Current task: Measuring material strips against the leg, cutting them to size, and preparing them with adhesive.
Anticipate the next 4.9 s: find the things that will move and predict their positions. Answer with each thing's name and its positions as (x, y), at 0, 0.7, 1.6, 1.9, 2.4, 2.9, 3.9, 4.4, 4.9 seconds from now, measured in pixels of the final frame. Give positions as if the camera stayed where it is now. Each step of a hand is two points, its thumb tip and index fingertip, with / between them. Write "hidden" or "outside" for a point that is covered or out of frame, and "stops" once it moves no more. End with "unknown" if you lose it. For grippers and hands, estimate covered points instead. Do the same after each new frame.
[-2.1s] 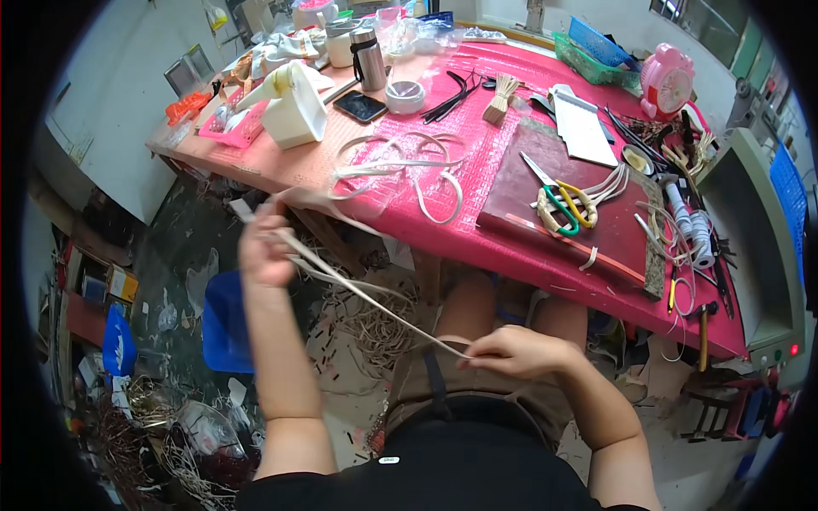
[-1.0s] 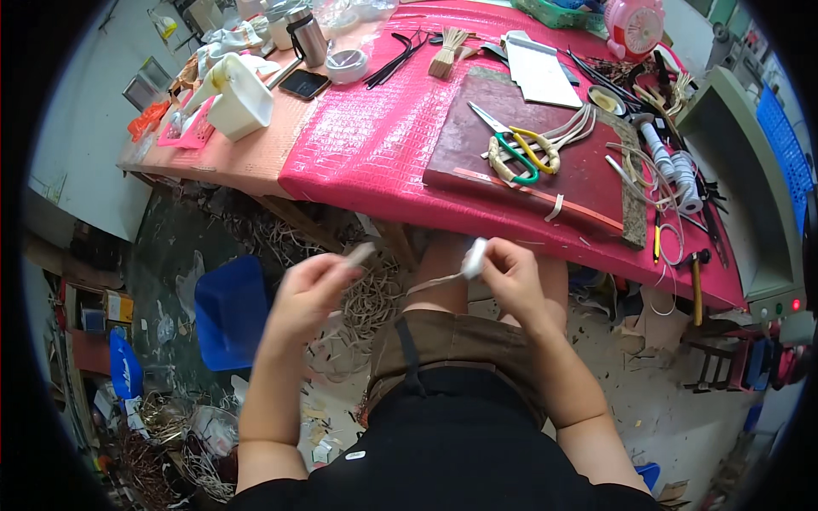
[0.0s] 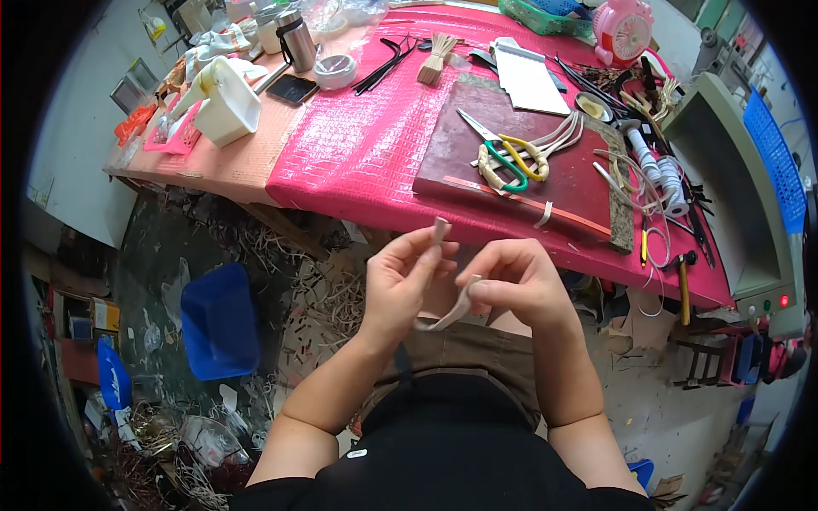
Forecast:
scissors with green and yellow taped handles: (504, 153) (499, 150) (461, 290) (453, 295) (458, 298) (463, 304) (492, 227) (496, 202) (511, 207)
bunch of long beige strips: (450, 307) (425, 242) (414, 228) (414, 232) (420, 248) (421, 252) (434, 266) (439, 248) (446, 251)
left hand: (439, 248)/(445, 230) (419, 248)/(424, 229) (413, 234)/(413, 220) (408, 237)/(413, 227) (415, 253)/(421, 244) (417, 257)/(422, 247) (429, 271)/(421, 266) (439, 257)/(439, 256) (448, 258)/(441, 253)
right hand: (475, 292)/(463, 282) (516, 161)/(533, 145) (443, 322)/(460, 303) (443, 322)/(464, 307) (447, 327)/(471, 308) (446, 332)/(473, 311) (445, 272)/(461, 241) (449, 248)/(468, 224) (455, 255)/(478, 228)

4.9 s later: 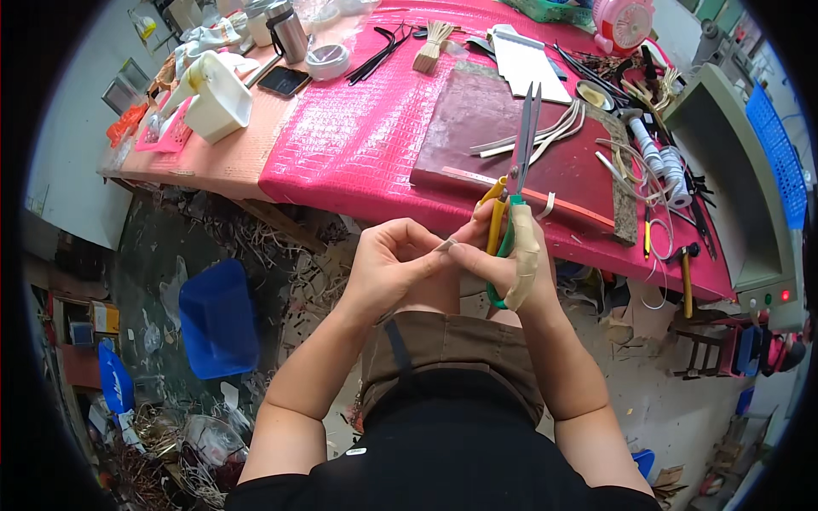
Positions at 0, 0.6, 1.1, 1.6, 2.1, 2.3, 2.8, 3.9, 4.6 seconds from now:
scissors with green and yellow taped handles: (514, 199) (534, 206) (572, 212) (702, 206) (651, 242) (637, 236) (637, 243) (648, 244) (646, 242)
bunch of long beige strips: (446, 245) (461, 238) (491, 247) (542, 220) (522, 211) (526, 209) (527, 212) (517, 216) (514, 214)
left hand: (449, 253)/(441, 247) (452, 242)/(453, 241) (468, 265)/(471, 251) (420, 250)/(424, 253) (418, 189)/(410, 196) (427, 180)/(422, 184) (426, 179)/(430, 177) stops
right hand: (457, 250)/(480, 221) (472, 241)/(497, 221) (526, 231)/(547, 213) (674, 201)/(684, 200) (617, 236)/(635, 239) (607, 235)/(627, 238) (607, 243)/(626, 247) (621, 247)/(636, 249) (619, 245)/(634, 247)

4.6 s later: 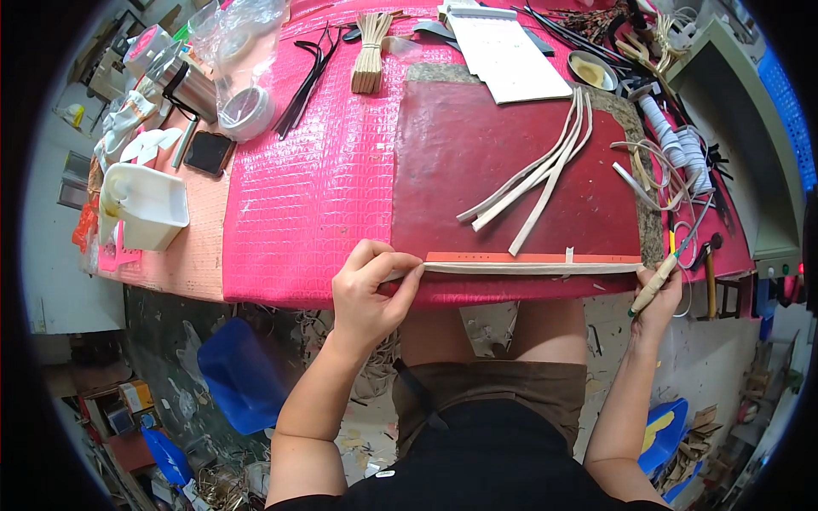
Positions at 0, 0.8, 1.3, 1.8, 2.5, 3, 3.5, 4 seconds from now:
scissors with green and yellow taped handles: (672, 258) (789, 227) (656, 280) (650, 278) (641, 260) (703, 194) (717, 165) (788, 164)
bunch of long beige strips: (524, 270) (678, 195) (627, 178) (634, 189) (632, 203) (652, 238) (633, 251) (650, 291)
left hand: (415, 268)/(415, 260) (597, 205)/(589, 199) (610, 181)/(603, 186) (620, 194)/(613, 195) (623, 206)/(616, 199) (656, 243)/(637, 230) (586, 283)/(584, 254) (540, 328)/(546, 317)
right hand: (643, 265)/(659, 263) (762, 224)/(771, 227) (653, 283)/(641, 296) (644, 285)/(639, 297) (632, 265)/(627, 276) (667, 239)/(679, 220) (705, 227)/(704, 190) (769, 226)/(767, 182)

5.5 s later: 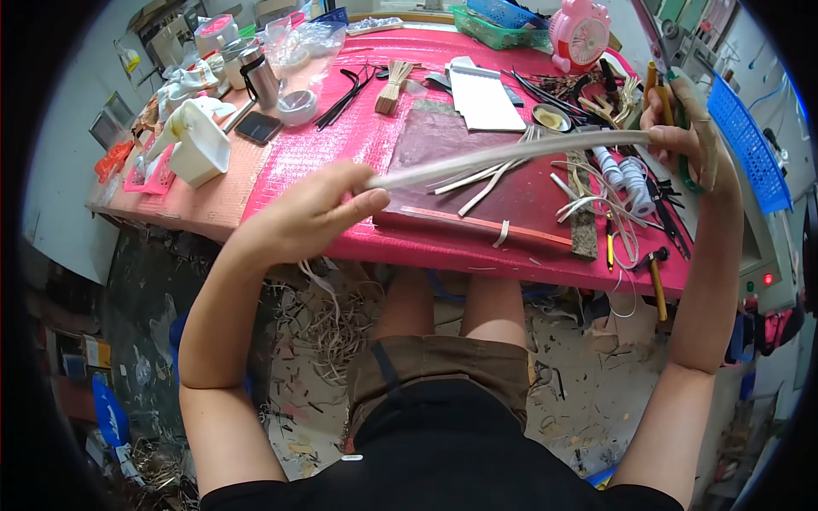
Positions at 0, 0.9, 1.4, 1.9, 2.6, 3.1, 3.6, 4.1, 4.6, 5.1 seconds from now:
scissors with green and yellow taped handles: (667, 87) (647, 120) (592, 203) (564, 210) (561, 211) (567, 216) (570, 217) (571, 214) (624, 115) (450, 238)
bunch of long beige strips: (492, 156) (465, 166) (473, 214) (475, 214) (475, 220) (471, 222) (468, 220) (470, 220) (440, 159) (431, 182)
left hand: (379, 197)/(369, 203) (350, 180)/(343, 208) (373, 193)/(368, 212) (386, 191)/(381, 199) (386, 199)/(383, 202) (393, 211)/(391, 205) (392, 210)/(392, 202) (391, 209)/(393, 202) (425, 167)/(420, 169) (432, 179)/(428, 186)
right hand: (651, 128)/(654, 109) (631, 159)/(635, 143) (582, 232)/(586, 215) (560, 222)/(563, 219) (559, 224)/(558, 215) (566, 223)/(570, 222) (572, 242)/(575, 226) (571, 243)/(575, 224) (626, 136)/(641, 127) (446, 244)/(438, 261)

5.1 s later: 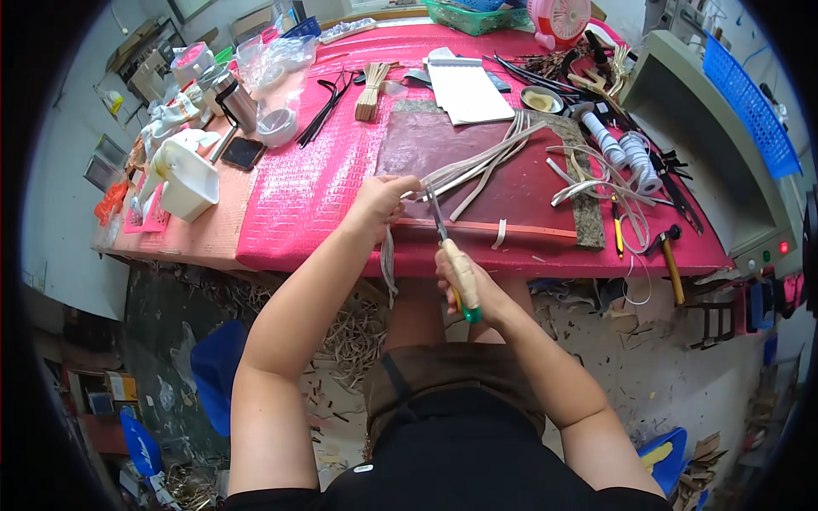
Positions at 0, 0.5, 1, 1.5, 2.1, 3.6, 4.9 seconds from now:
scissors with green and yellow taped handles: (446, 245) (442, 240) (444, 249) (501, 150) (584, 96) (569, 91) (608, 243)
bunch of long beige strips: (419, 189) (418, 192) (385, 258) (403, 253) (437, 229) (474, 233) (472, 250)
left hand: (419, 186)/(417, 193) (421, 192)/(418, 195) (412, 201)/(411, 203) (438, 215)/(424, 205) (410, 315)/(399, 317) (465, 283)/(464, 242) (374, 251)/(366, 264)
right hand: (442, 253)/(437, 269) (424, 250)/(446, 267) (428, 272)/(448, 270) (452, 195)/(476, 178) (528, 132)/(554, 114) (513, 167)/(535, 135) (581, 246)/(598, 244)

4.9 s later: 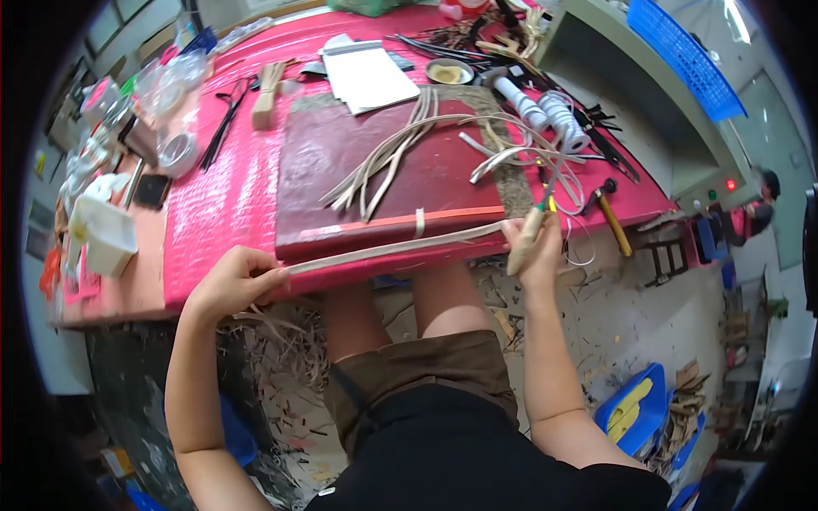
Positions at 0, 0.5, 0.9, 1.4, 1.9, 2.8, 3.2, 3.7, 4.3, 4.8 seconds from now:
scissors with green and yellow taped handles: (538, 211) (533, 225) (530, 229) (536, 227) (556, 217) (551, 210) (544, 218) (607, 170) (543, 206) (534, 196)
bunch of long beige strips: (390, 249) (401, 237) (403, 243) (406, 244) (397, 245) (391, 243) (390, 233) (538, 148) (477, 199) (470, 221)
left hand: (287, 274)/(285, 289) (290, 254)/(292, 251) (287, 257)/(288, 254) (288, 262)/(288, 256) (303, 258)/(298, 246) (298, 253)/(296, 247) (292, 253)/(288, 250) (527, 144)/(524, 141) (496, 138)/(492, 145) (494, 146)/(491, 148)
right hand: (510, 219)/(528, 214) (515, 219)/(532, 220) (500, 237)/(532, 215) (504, 231)/(532, 216) (526, 225)/(545, 218) (522, 222)/(539, 215) (526, 224)/(536, 223) (592, 156)/(572, 144) (540, 199)/(527, 224) (526, 194)/(526, 216)

